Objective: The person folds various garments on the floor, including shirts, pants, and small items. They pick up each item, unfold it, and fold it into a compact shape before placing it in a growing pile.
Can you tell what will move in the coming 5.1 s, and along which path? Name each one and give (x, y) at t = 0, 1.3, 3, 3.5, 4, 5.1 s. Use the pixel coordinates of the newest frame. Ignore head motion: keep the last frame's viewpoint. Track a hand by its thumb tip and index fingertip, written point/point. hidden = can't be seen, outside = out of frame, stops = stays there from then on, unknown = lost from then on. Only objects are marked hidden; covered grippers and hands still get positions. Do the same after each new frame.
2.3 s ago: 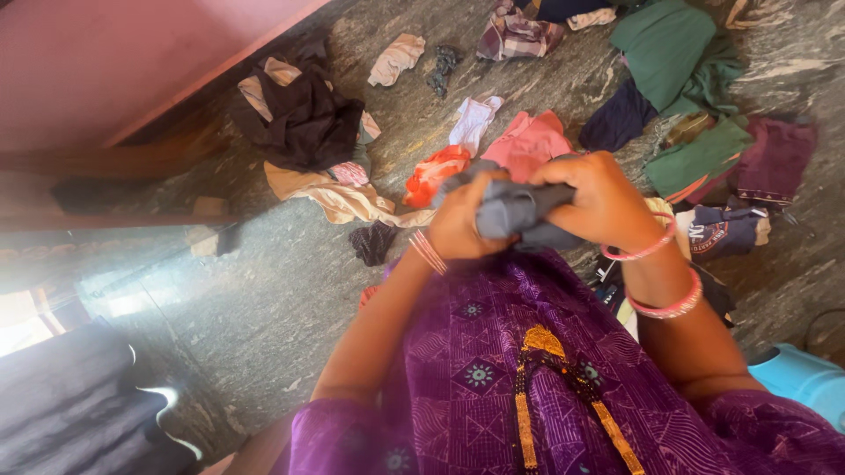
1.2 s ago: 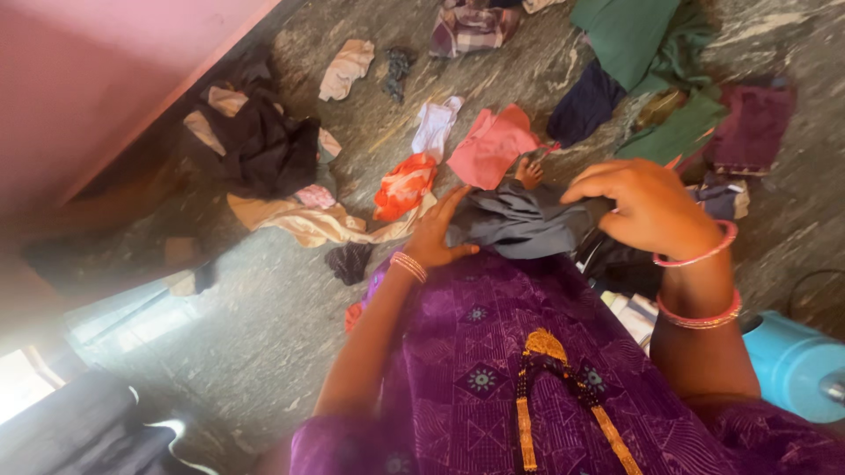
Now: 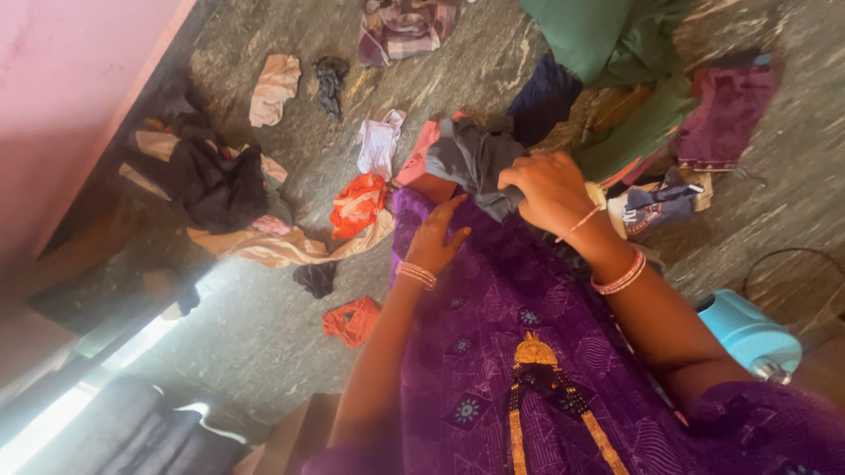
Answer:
dark gray garment: (473, 161) outside hidden hidden hidden (673, 56)
purple and white plaid shirt: (404, 29) (404, 29) hidden outside (432, 86) (416, 194)
left hand: (469, 230)/(462, 196) (498, 125)/(490, 102) (443, 143)/(435, 132) (438, 88)/(448, 89) (452, 148)/(452, 125) (405, 117)/(421, 112)
right hand: (529, 197)/(506, 188) outside unknown

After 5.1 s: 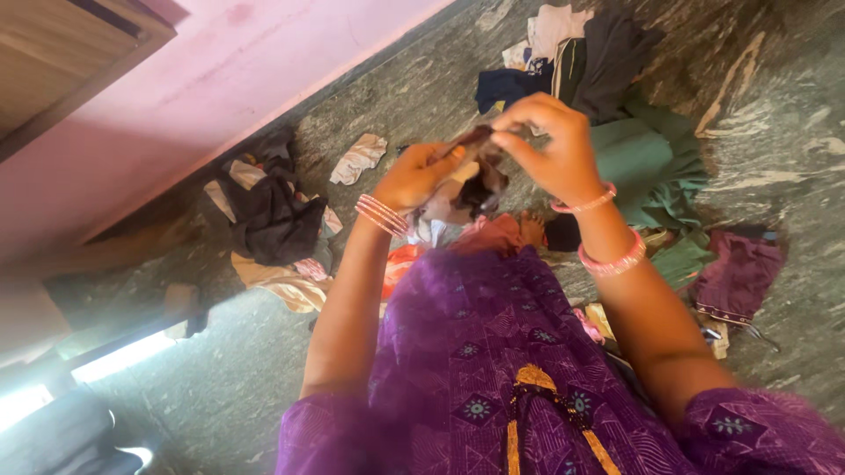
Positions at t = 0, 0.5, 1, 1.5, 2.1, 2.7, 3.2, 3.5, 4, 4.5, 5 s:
purple and white plaid shirt: (462, 185) (526, 211) (489, 190) (458, 191) (472, 203) (448, 180) (433, 181) (449, 168) (477, 134) (446, 193) (433, 191)
left hand: (466, 160)/(475, 167) (604, 290)/(620, 292) (419, 131)/(422, 121) (454, 138)/(448, 141) (461, 171)/(448, 155) (405, 138)/(388, 133) (353, 159)/(342, 140) (344, 175)/(335, 159) (378, 156)/(354, 154) (446, 177)/(417, 123) (418, 146)/(437, 140)
right hand: (493, 144)/(495, 133) (484, 169)/(478, 159) (429, 158)/(414, 141) (459, 202)/(456, 195) (444, 227)/(440, 218) (465, 199)/(454, 175) (505, 184)/(508, 180) (532, 140)/(540, 129) (618, 75)/(669, 66) (464, 161)/(456, 147) (465, 173)/(459, 168)

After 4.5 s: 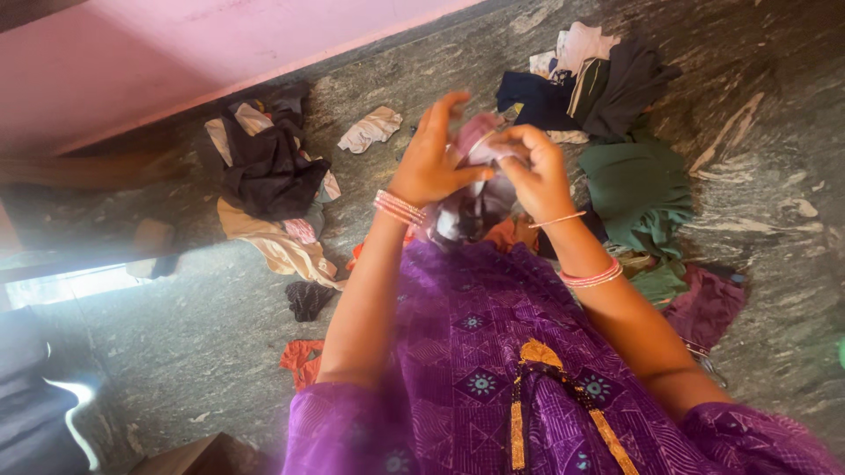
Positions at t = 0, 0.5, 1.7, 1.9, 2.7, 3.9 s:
purple and white plaid shirt: (473, 185) (459, 180) (498, 194) (470, 198) (344, 171) (468, 117)
left hand: (485, 168)/(468, 108) (463, 132)/(479, 130) (459, 150)/(457, 136) (379, 144)/(379, 134) (397, 132)/(392, 124) (485, 101)/(478, 88)
right hand: (501, 157)/(497, 141) (501, 168)/(496, 162) (506, 227)/(496, 204) (526, 231)/(514, 206) (567, 166)/(580, 151) (501, 103)/(520, 65)

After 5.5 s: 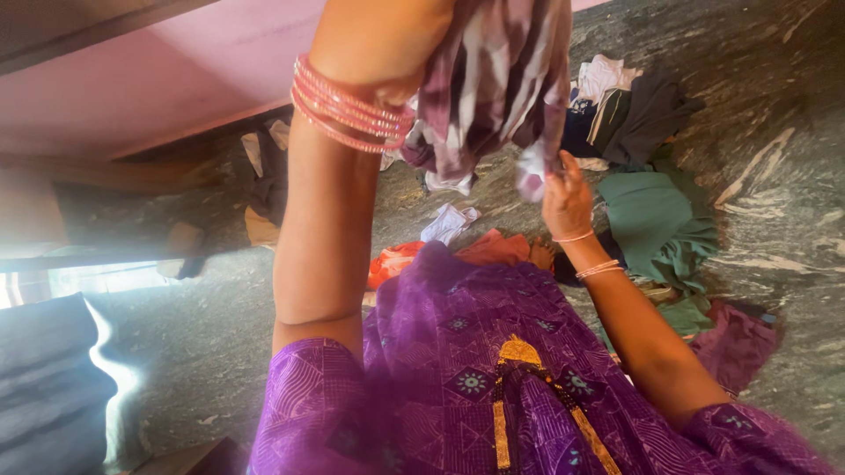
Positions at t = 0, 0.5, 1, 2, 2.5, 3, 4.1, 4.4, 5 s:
purple and white plaid shirt: (491, 86) (471, 126) (519, 106) (473, 121) (532, 151) (562, 211) (434, 262) (425, 258) (440, 242)
right hand: (548, 177)/(547, 171) (476, 241)/(466, 220) (450, 221)/(461, 207) (681, 200)/(676, 194) (792, 202)/(779, 192) (796, 161)/(782, 151) (483, 203)/(457, 222) (467, 193)/(422, 215) (467, 219)/(436, 224)

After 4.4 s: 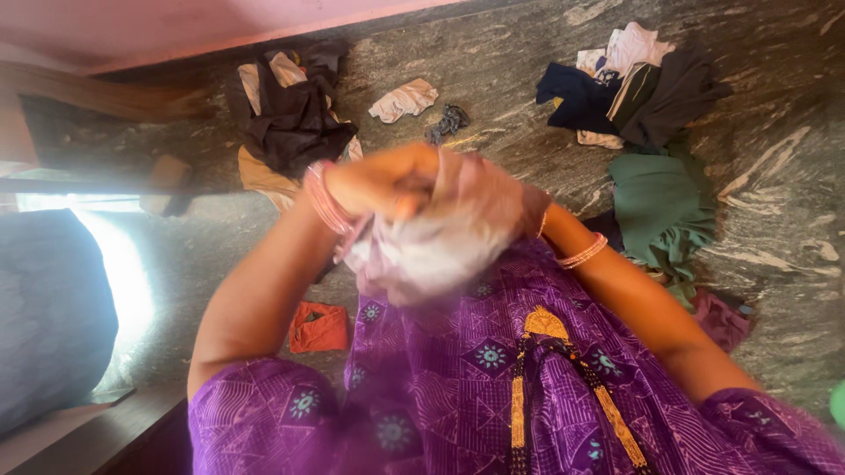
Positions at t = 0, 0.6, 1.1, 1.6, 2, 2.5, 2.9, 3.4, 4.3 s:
purple and white plaid shirt: (442, 231) (458, 210) (478, 202) (487, 223) (508, 222) (533, 326) (548, 423) (587, 474) outside
left hand: (404, 209)/(439, 203) (450, 220)/(458, 144) (460, 232)/(455, 206) (494, 232)/(484, 207) (453, 218)/(454, 189) (497, 368)/(509, 347) (535, 461)/(548, 425) outside/(601, 459) (577, 473)/(583, 449)
right hand: (490, 160)/(440, 181) (487, 188)/(452, 190) (517, 191)/(513, 186) (495, 235)/(500, 195) (537, 243)/(559, 226) (558, 367)/(577, 346) (579, 464)/(593, 448) outside outside

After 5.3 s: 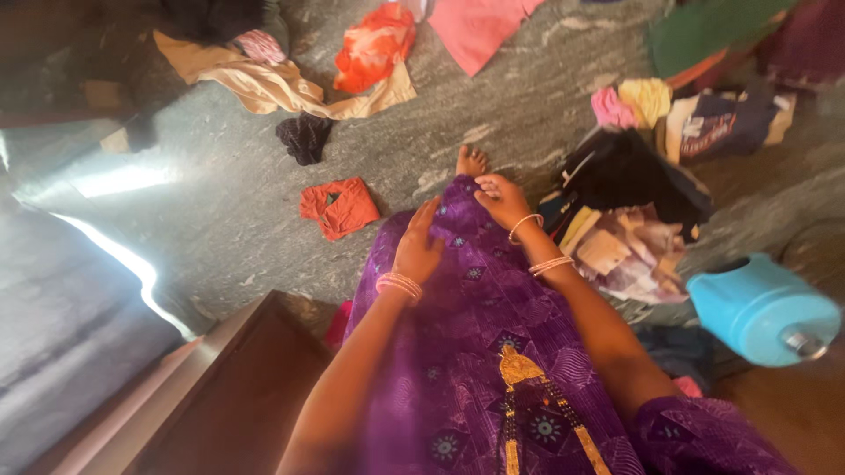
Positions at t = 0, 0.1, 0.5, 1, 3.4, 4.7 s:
cream cloth: hidden hidden hidden hidden outside (287, 7)
left hand: (440, 239)/(435, 196) (419, 241)/(412, 198) (321, 231)/(306, 195) (250, 173)/(234, 143) outside outside
right hand: (476, 192)/(478, 179) (464, 193)/(466, 180) (386, 155)/(388, 145) (306, 121)/(309, 112) outside outside

